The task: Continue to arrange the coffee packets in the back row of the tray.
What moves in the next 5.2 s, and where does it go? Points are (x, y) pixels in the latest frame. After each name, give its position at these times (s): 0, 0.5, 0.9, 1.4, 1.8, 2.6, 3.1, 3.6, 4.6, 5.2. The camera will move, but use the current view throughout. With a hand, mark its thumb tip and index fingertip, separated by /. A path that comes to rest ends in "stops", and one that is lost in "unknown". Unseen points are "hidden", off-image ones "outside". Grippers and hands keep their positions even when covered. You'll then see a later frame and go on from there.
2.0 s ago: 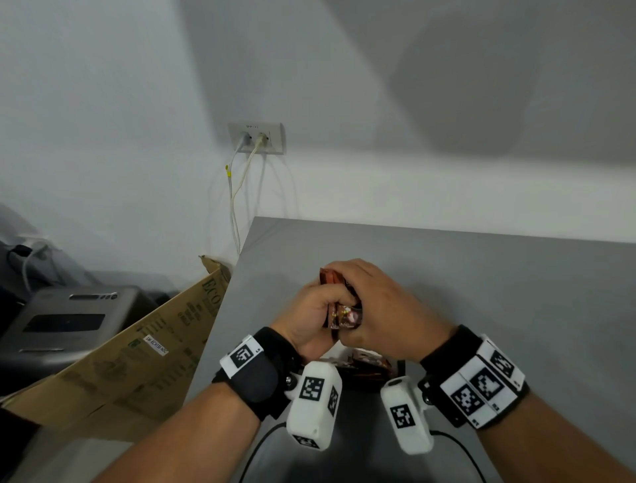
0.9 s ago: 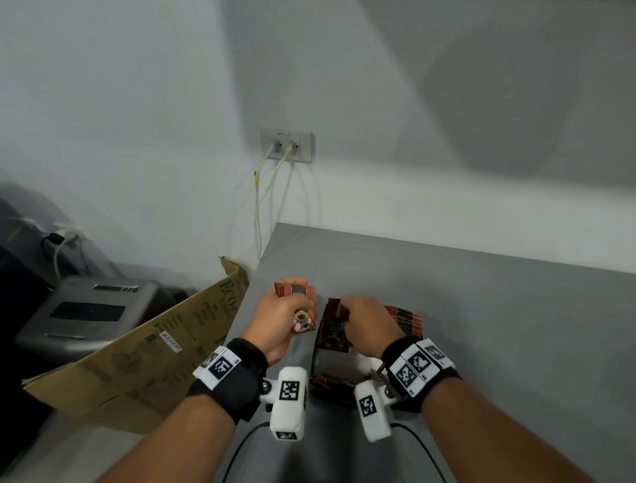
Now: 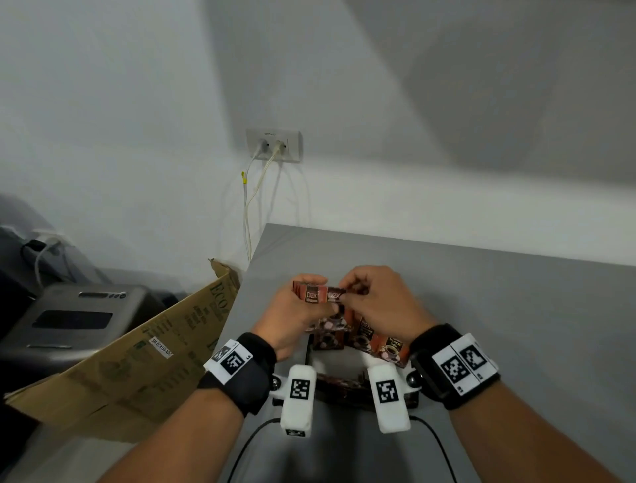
bunch of red coffee packets: (318, 299) (290, 305) (302, 311) (293, 297) (287, 307) (318, 306) (309, 306) (309, 309) (330, 315) (333, 320)
red and black coffee packet: hidden hidden hidden (341, 327) (328, 332) hidden hidden hidden hidden hidden
left hand: (333, 312)/(326, 283) (304, 311)/(305, 289) (307, 316)/(310, 290) (309, 290)/(304, 275) (302, 305)/(300, 288) (333, 315)/(335, 285) (326, 307)/(324, 288) (326, 311)/(325, 294) (346, 319)/(346, 298) (345, 332)/(348, 304)
right hand: (343, 295)/(337, 293) (347, 327)/(332, 328) (341, 320)/(336, 315) (354, 320)/(350, 319) (348, 332)/(338, 334) (342, 297)/(338, 290) (376, 335)/(367, 335) (372, 327)/(369, 328) (405, 342)/(400, 336) (405, 342)/(404, 331)

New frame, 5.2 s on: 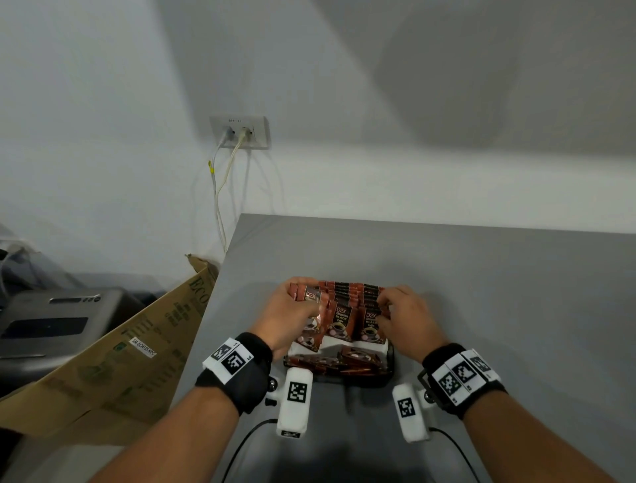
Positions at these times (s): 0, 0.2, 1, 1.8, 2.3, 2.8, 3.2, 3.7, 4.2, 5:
bunch of red coffee packets: (308, 301) (327, 297) (305, 298) (309, 297) (307, 298) (327, 300) (285, 290) hidden hidden (302, 304)
red and black coffee packet: hidden hidden hidden hidden hidden hidden (340, 315) (361, 312) (343, 319) hidden
left hand: (320, 311)/(322, 285) (339, 316)/(335, 284) (314, 310)/(315, 281) (316, 307)/(319, 285) (314, 315)/(321, 289) (338, 320)/(335, 290) (299, 298)/(301, 285) (337, 325)/(316, 297) (329, 317)/(307, 297) (310, 307)/(308, 302)
right hand: (379, 317)/(378, 307) (361, 297)/(361, 288) (379, 319)/(368, 314) (384, 322)/(376, 321) (381, 323)/(369, 312) (364, 305)/(363, 284) (354, 303)/(347, 302) (378, 300)/(374, 304) (358, 306)/(351, 308) (350, 305)/(342, 309)

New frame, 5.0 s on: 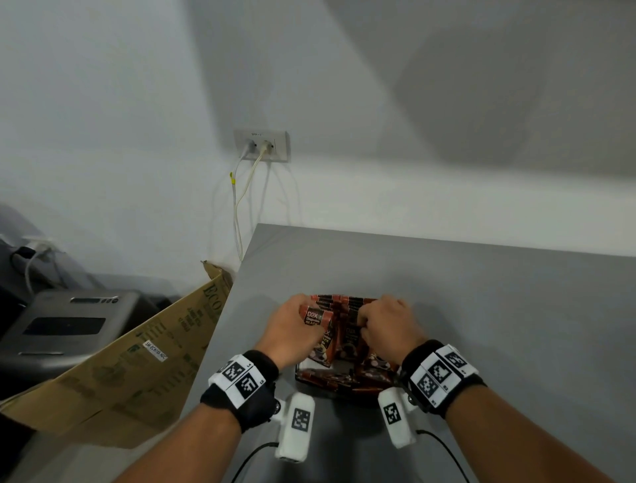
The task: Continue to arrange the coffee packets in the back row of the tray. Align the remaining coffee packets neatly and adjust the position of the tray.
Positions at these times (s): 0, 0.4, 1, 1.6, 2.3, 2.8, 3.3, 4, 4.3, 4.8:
stack of red and orange coffee packets: hidden hidden hidden hidden hidden hidden hidden hidden (343, 371) (344, 334)
red and black coffee packet: hidden (347, 313) (365, 330) (361, 334) hidden hidden hidden hidden hidden hidden
left hand: (325, 321)/(322, 317) (340, 334)/(339, 312) (339, 350)/(325, 320) (322, 329)/(318, 317) (293, 318)/(300, 312) (316, 356)/(325, 344) (349, 378)/(354, 358) (343, 375)/(352, 361) (340, 370)/(351, 358) (333, 325)/(342, 316)
right hand: (364, 322)/(356, 325) (360, 312)/(348, 309) (376, 325)/(361, 325) (369, 324)/(352, 323) (330, 324)/(314, 327) (382, 360)/(372, 354) (366, 375)/(366, 368) (370, 363)/(368, 368) (380, 359)/(379, 361) (402, 331)/(389, 318)

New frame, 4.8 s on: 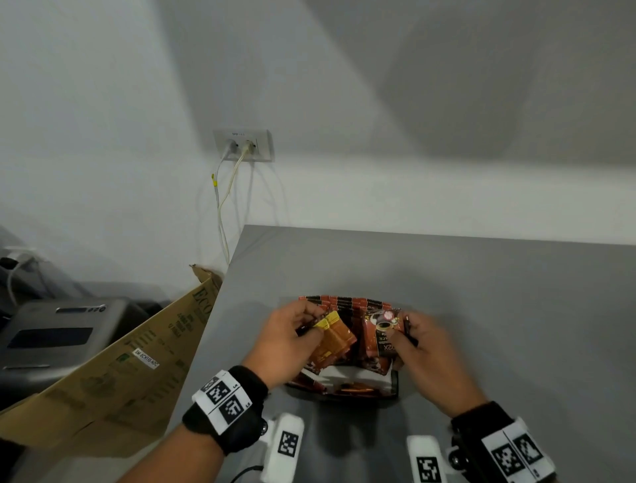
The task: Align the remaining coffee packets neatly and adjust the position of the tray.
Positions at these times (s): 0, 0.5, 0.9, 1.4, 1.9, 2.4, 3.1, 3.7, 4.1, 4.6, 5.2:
stack of red and orange coffee packets: (331, 337) (351, 322) (336, 320) (344, 316) (326, 312) (330, 305) (329, 294) (327, 300) (324, 293) (332, 307) (327, 308)
small stack of red coffee packets: hidden hidden hidden hidden hidden (383, 296) (380, 321) (374, 301) (379, 317) (387, 292) (376, 310)
left hand: (320, 327)/(328, 318) (348, 310)/(356, 295) (353, 318)/(369, 299) (351, 323)/(362, 292) (342, 291)/(349, 285) (337, 310)/(345, 289) (330, 300)/(324, 275) (348, 319)/(347, 293) (332, 300)/(322, 268) (340, 312)/(341, 283) (343, 310)/(337, 276)
right hand: (389, 331)/(376, 319) (355, 330)/(344, 312) (347, 330)/(345, 274) (336, 338)/(342, 269) (371, 321)/(361, 317) (382, 300)/(380, 279) (378, 322)/(377, 307) (371, 298)/(366, 291) (372, 313)/(366, 306) (388, 287)/(379, 273) (372, 300)/(368, 296)

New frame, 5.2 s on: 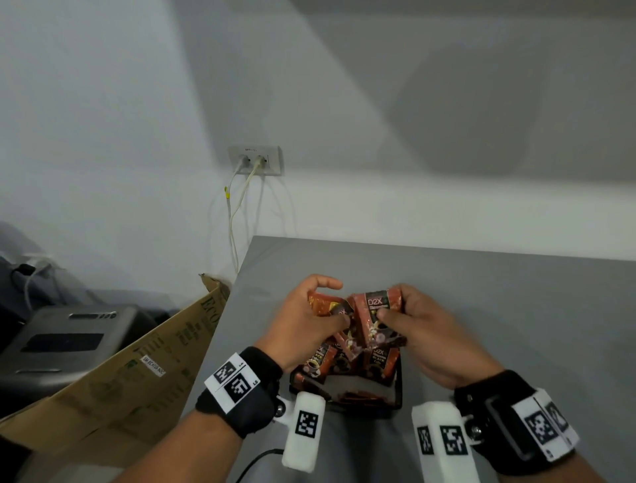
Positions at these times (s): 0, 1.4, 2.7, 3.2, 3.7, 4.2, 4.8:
stack of red and orange coffee packets: (333, 316) (346, 289) (344, 314) (316, 330) (331, 340) (289, 316) (298, 335)
small stack of red coffee packets: (380, 318) (382, 302) hidden hidden hidden hidden hidden
left hand: (348, 318)/(343, 285) (344, 304)/(346, 295) (361, 330)/(355, 296) (325, 336)/(328, 310) (344, 356)/(339, 321) (309, 320)/(304, 309) (303, 349)/(313, 334)
right hand: (376, 308)/(372, 305) (385, 296)/(385, 280) (363, 309)/(359, 304) (385, 358)/(376, 358) (382, 353)/(382, 339) (363, 338)/(353, 337) (352, 350)/(347, 346)

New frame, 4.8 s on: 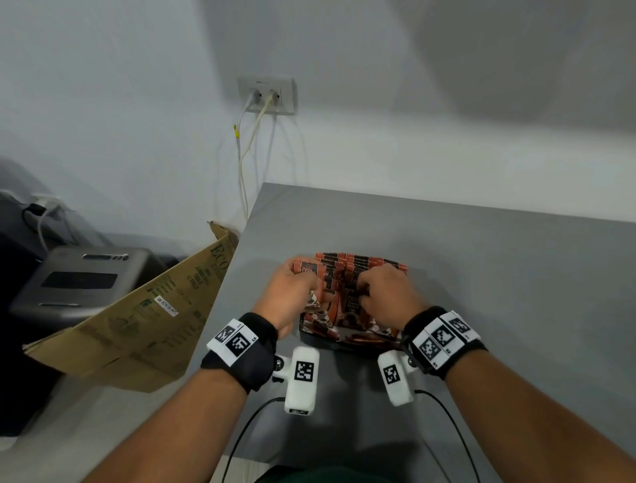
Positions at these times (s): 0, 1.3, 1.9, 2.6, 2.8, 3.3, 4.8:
stack of red and orange coffee packets: (310, 278) (299, 283) (298, 273) (333, 279) hidden hidden hidden
red and black coffee packet: hidden hidden hidden hidden (369, 277) (394, 293) hidden
left hand: (315, 292)/(325, 277) (303, 288)/(315, 270) (307, 289)/(320, 271) (342, 295)/(343, 281) (347, 292)/(350, 276) (352, 316)/(366, 303) (320, 312)/(333, 313)
right hand: (362, 296)/(357, 292) (338, 291)/(328, 289) (373, 293)/(368, 294) (349, 277)/(345, 272) (381, 271)/(377, 268) (402, 286)/(392, 284) (365, 335)/(360, 332)

